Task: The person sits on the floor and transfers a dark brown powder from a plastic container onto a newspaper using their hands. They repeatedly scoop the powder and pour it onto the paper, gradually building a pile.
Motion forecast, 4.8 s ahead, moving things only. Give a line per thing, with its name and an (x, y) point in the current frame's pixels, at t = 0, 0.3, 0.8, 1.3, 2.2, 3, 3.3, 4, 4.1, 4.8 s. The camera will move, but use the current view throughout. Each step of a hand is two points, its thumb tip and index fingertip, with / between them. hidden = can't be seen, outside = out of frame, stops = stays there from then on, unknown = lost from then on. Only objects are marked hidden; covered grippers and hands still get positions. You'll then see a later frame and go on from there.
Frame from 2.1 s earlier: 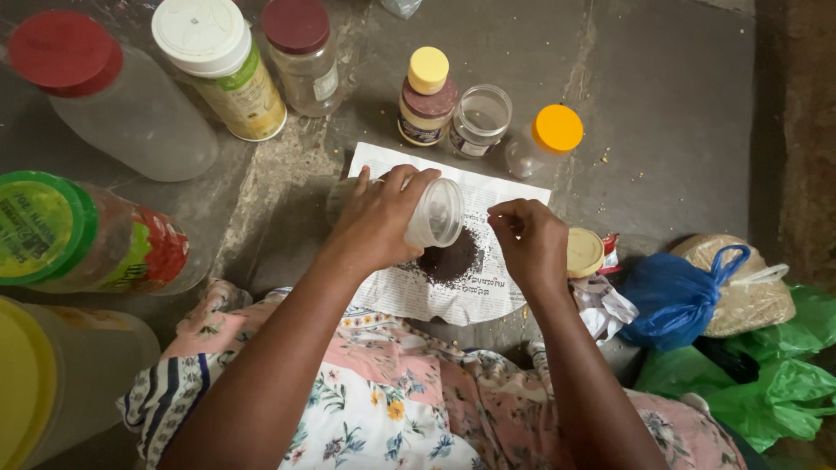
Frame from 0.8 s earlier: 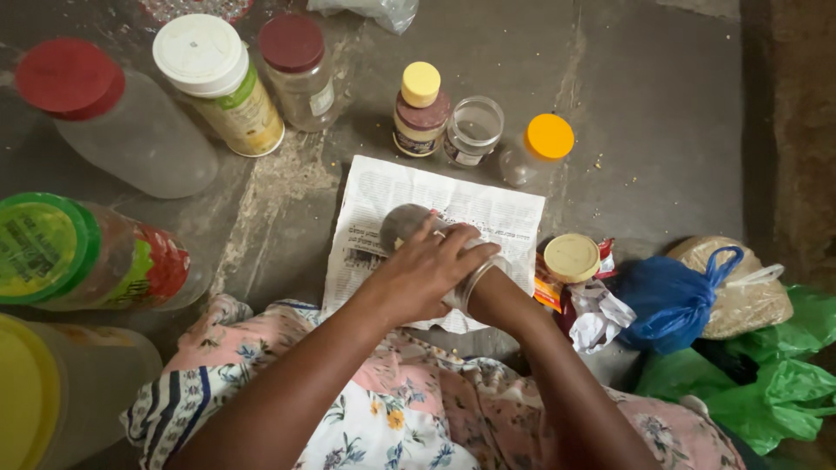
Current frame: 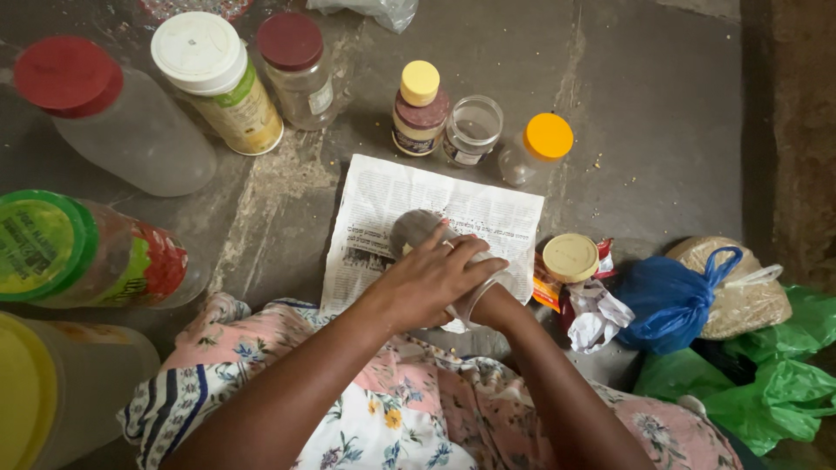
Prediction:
clear plastic jar of dark brown powder: (447, 262) (444, 262) (439, 257) (400, 219) (394, 207) (424, 242) (439, 256) (441, 264) (440, 264) (401, 226)
left hand: (445, 308)/(506, 258) (444, 311)/(502, 259) (437, 309)/(494, 246) (415, 268)/(435, 187) (409, 251)/(416, 163) (429, 279)/(480, 225) (435, 292)/(499, 254) (437, 315)/(501, 267) (436, 313)/(500, 264) (422, 269)/(445, 200)
right hand: (434, 322)/(427, 279) (442, 288)/(434, 264) (449, 253)/(435, 246) (475, 251)/(453, 215) (496, 237)/(483, 206) (452, 279)/(440, 272) (448, 287)/(434, 268) (435, 299)/(427, 280) (433, 294)/(426, 274) (467, 259)/(443, 225)

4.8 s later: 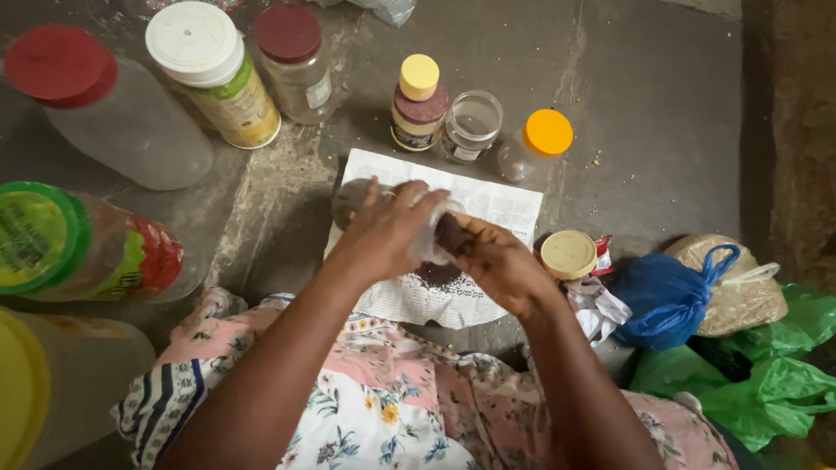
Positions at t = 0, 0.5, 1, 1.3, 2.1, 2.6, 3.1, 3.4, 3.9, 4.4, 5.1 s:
clear plastic jar of dark brown powder: (398, 219) (386, 204) (382, 206) (386, 208) (389, 211) (394, 214) (413, 232) (440, 255) (440, 259) (419, 241) (382, 207)
left hand: (420, 263)/(443, 194) (401, 250)/(413, 167) (403, 251)/(418, 171) (406, 254)/(422, 174) (407, 256)/(427, 178) (411, 256)/(434, 181) (419, 265)/(470, 215) (441, 299)/(503, 252) (437, 304)/(498, 260) (438, 283)/(479, 229) (401, 253)/(419, 174)
right hand: (465, 253)/(441, 219) (482, 253)/(466, 216) (480, 223)/(485, 220) (477, 223)/(482, 219) (482, 216)/(480, 210) (471, 235)/(454, 219) (459, 270)/(444, 264) (442, 290)/(433, 273) (436, 289)/(425, 275) (450, 255)/(438, 237) (484, 247)/(467, 213)

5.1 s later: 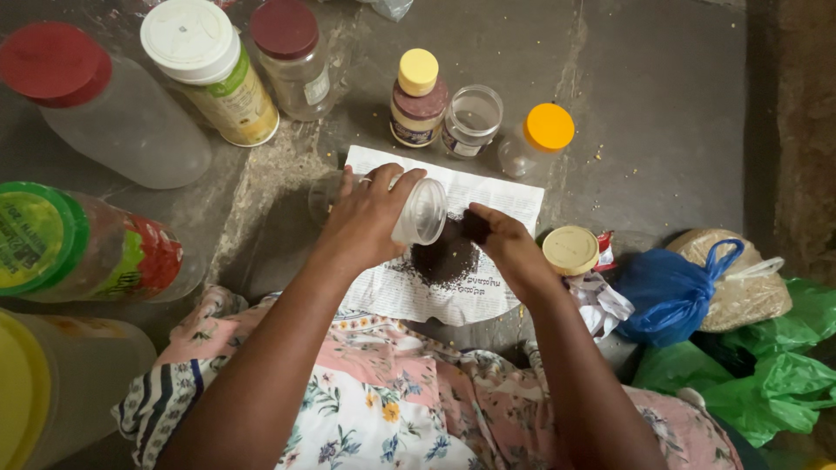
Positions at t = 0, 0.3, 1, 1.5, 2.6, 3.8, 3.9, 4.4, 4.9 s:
clear plastic jar of dark brown powder: (381, 205) (382, 206) (386, 210) (393, 214) (445, 259) (436, 253) (436, 252) (430, 245) (375, 203)
left hand: (401, 251)/(418, 172) (402, 250)/(419, 172) (404, 257)/(423, 176) (408, 259)/(434, 183) (444, 306)/(503, 261) (432, 301)/(493, 244) (431, 296)/(492, 240) (432, 294)/(483, 229) (394, 247)/(409, 166)
right hand: (484, 244)/(468, 211) (479, 224)/(479, 204) (478, 216)/(481, 206) (470, 237)/(452, 224) (438, 301)/(426, 283) (440, 245)/(427, 237) (448, 240)/(430, 240) (443, 262)/(430, 244) (474, 242)/(449, 208)

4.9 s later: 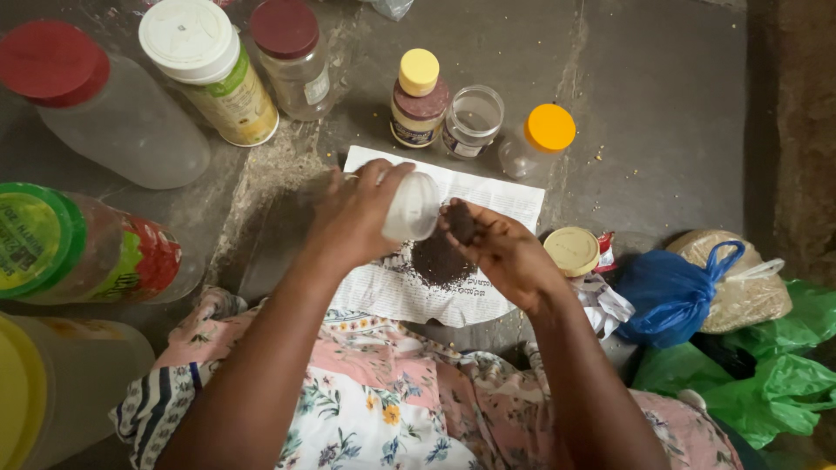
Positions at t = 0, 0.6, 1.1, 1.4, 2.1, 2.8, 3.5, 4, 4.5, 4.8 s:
clear plastic jar of dark brown powder: (376, 202) (379, 203) (383, 206) (384, 207) (388, 207) (444, 258) (443, 261) (437, 254) (395, 217) (373, 201)
left hand: (395, 246)/(410, 165) (399, 250)/(411, 167) (402, 255)/(416, 171) (403, 258)/(418, 172) (405, 254)/(421, 171) (443, 300)/(506, 257) (443, 307)/(505, 261) (435, 299)/(499, 246) (412, 265)/(433, 188) (392, 242)/(401, 161)
right hand: (475, 242)/(451, 208) (483, 247)/(469, 211) (465, 232)/(466, 204) (471, 235)/(483, 235) (490, 224)/(480, 207) (439, 297)/(424, 273) (433, 300)/(422, 281) (436, 249)/(425, 243) (466, 251)/(443, 220) (479, 254)/(454, 217)

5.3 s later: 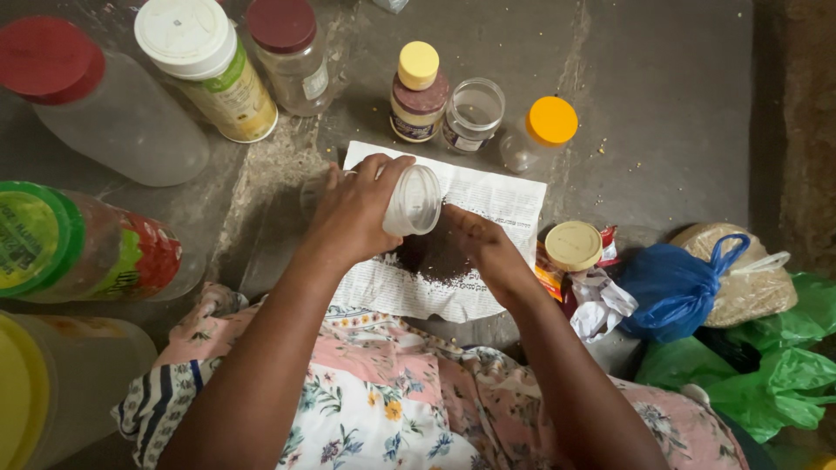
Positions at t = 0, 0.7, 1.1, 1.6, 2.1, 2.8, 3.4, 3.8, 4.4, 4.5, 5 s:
clear plastic jar of dark brown powder: (376, 198) (419, 236) (445, 257) (444, 257) (435, 251) (345, 190) (364, 196) (383, 199) (407, 174) (422, 194) (419, 170)
left hand: (398, 242)/(407, 158) (421, 268)/(478, 215) (445, 300)/(508, 255) (443, 307)/(505, 258) (436, 295)/(488, 238) (369, 228)/(369, 145) (383, 241)/(388, 154) (400, 245)/(407, 154) (427, 227)/(398, 134) (428, 238)/(425, 151) (430, 217)/(407, 130)
right hand: (458, 243)/(441, 210) (451, 262)/(444, 252) (452, 301)/(428, 270) (436, 296)/(426, 271) (448, 239)/(434, 236) (454, 249)/(433, 212) (459, 233)/(449, 205) (472, 222)/(470, 210) (551, 202)/(538, 182) (554, 210)/(537, 184) (539, 221)/(518, 187)

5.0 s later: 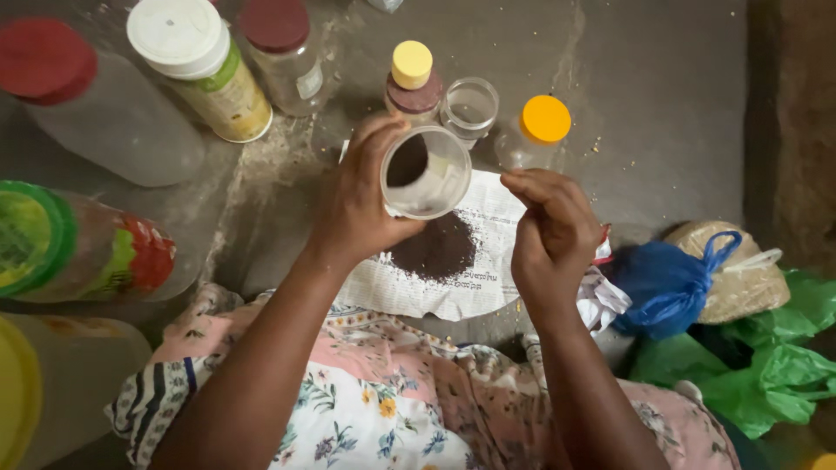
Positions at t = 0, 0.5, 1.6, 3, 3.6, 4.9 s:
clear plastic jar of dark brown powder: (413, 167) (448, 211) (450, 247) (357, 180) (366, 184) (394, 156)
left hand: (424, 214)/(401, 127) (437, 241)/(508, 230) (453, 276)/(511, 258) (377, 219)/(379, 139) (387, 228)/(391, 145) (429, 201)/(369, 125)
right hand: (533, 217)/(511, 183) (448, 260)/(435, 230) (456, 239)/(440, 223) (462, 245)/(440, 197) (452, 244)/(441, 201) (524, 196)/(519, 186)

